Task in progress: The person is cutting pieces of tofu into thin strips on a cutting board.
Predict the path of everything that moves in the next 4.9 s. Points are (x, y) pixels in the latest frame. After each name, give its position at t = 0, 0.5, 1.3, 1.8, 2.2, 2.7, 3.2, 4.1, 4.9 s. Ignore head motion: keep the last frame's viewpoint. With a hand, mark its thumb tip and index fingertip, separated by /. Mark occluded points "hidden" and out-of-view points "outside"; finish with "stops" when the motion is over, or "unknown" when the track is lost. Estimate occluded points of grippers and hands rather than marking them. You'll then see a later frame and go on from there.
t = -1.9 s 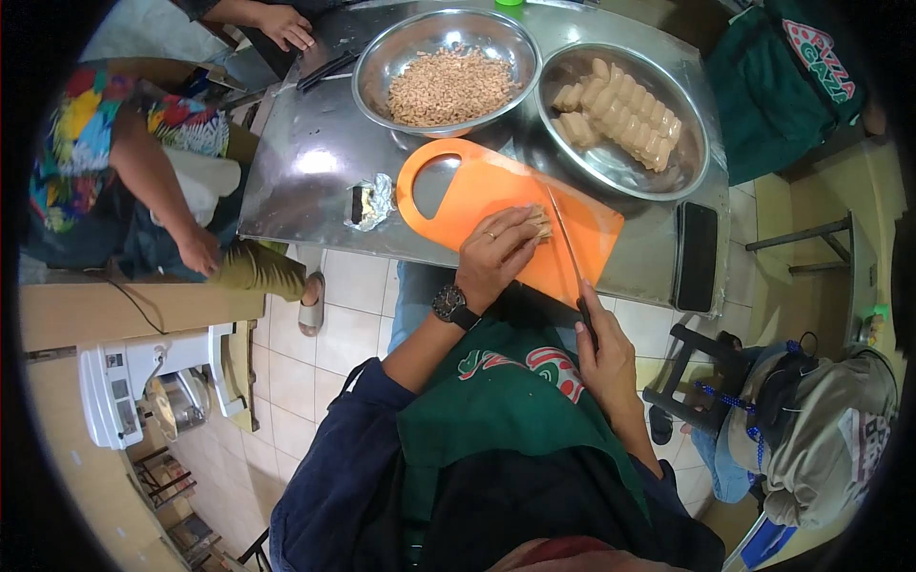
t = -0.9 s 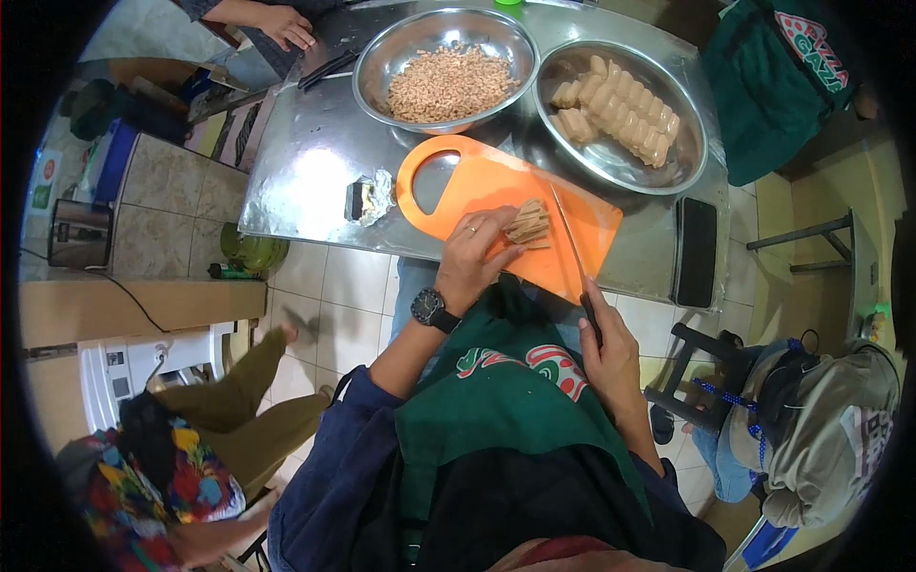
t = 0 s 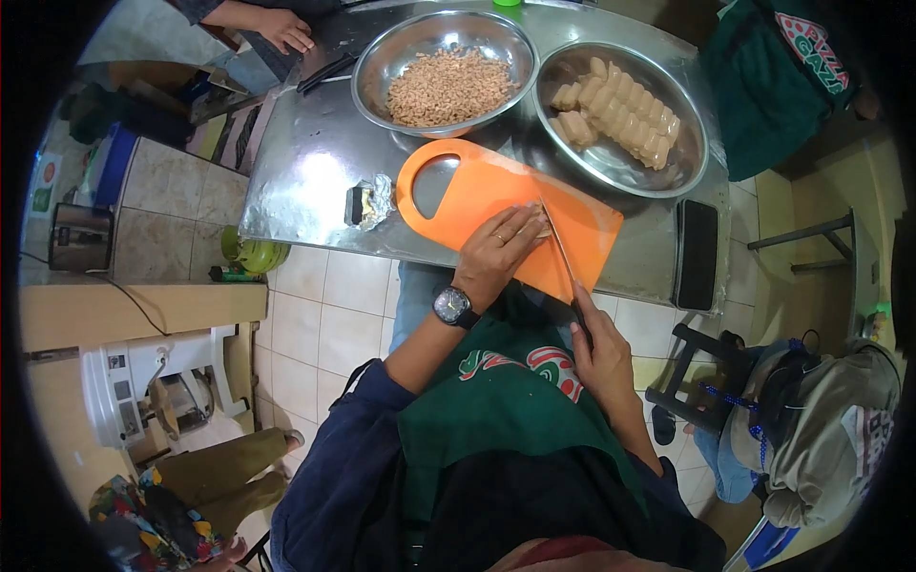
kitchen knife with black handle: (568, 270) (569, 266) (567, 266) (562, 267) (554, 252) (567, 271) (559, 269) (558, 269) (551, 263)
right hand: (576, 328)/(582, 281) (580, 328)/(582, 282) (575, 326)/(581, 280) (571, 331)/(574, 284) (559, 322)/(566, 268) (569, 328)/(580, 278) (564, 340)/(570, 287) (565, 335)/(572, 285) (553, 330)/(563, 276)

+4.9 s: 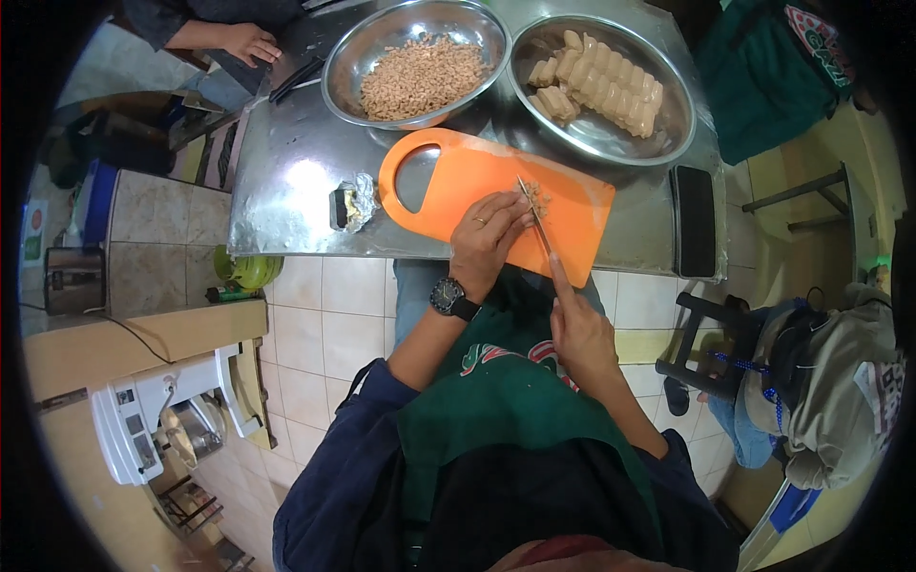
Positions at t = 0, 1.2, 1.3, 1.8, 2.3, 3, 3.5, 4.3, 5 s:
kitchen knife with black handle: (547, 245) (560, 227) (565, 233) (562, 237) (564, 240) (583, 215) (574, 239) (551, 255) (543, 244)
left hand: (525, 220)/(521, 203) (540, 220)/(536, 206) (542, 220)/(538, 204) (544, 228)/(537, 202) (531, 217)/(530, 199) (521, 219)/(519, 200) stops
right hand: (556, 313)/(560, 257) (573, 292)/(564, 242) (581, 297)/(574, 248) (577, 294)/(575, 244) (589, 313)/(583, 262) (600, 279)/(598, 236) (589, 306)/(590, 260) (569, 324)/(564, 274) (556, 314)/(556, 260)

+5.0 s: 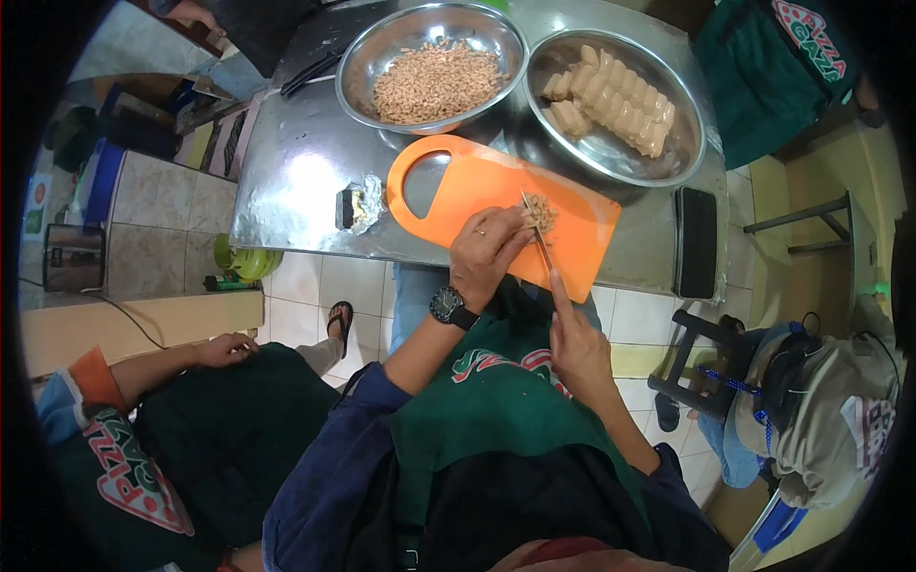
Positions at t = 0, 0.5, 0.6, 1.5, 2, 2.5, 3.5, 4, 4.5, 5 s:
kitchen knife with black handle: (547, 257) (551, 267) (556, 277) (545, 257) (542, 254) (549, 269) (549, 262) (543, 260) (547, 261) (552, 262)
right hand: (554, 326)/(559, 274) (559, 338)/(565, 286) (562, 347)/(568, 296) (552, 322)/(554, 268) (550, 320)/(554, 269) (559, 333)/(562, 284) (561, 329)/(564, 279) (553, 326)/(552, 274) (560, 326)/(562, 276) (567, 330)/(568, 280)

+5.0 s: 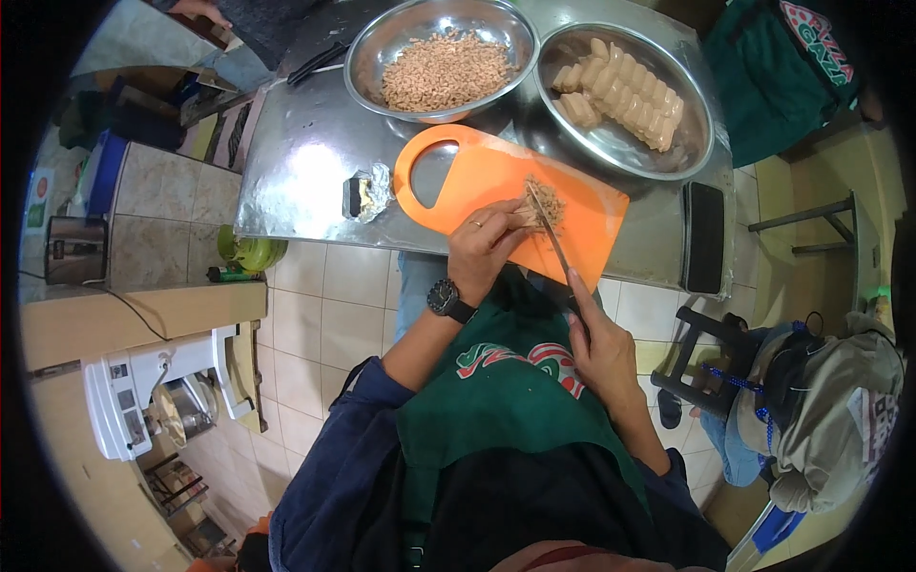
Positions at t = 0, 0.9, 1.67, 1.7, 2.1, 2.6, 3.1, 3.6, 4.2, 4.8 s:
right hand: (574, 321)/(576, 271) (569, 325)/(576, 274) (558, 326)/(567, 275) (558, 326)/(566, 276) (552, 307)/(556, 254) (562, 310)/(567, 259) (561, 321)/(562, 268) (556, 309)/(558, 255) (556, 322)/(560, 270) (581, 310)/(580, 260)

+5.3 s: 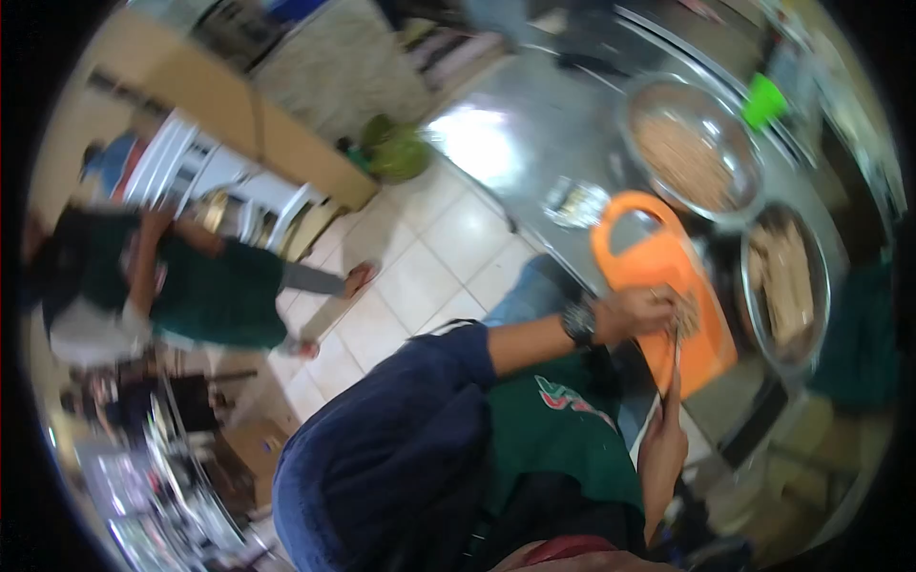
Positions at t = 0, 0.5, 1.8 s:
kitchen knife with black handle: (676, 368) (686, 348) (683, 355)
right hand: (656, 411)/(681, 370) (677, 401)/(694, 363) (667, 395)/(692, 361)

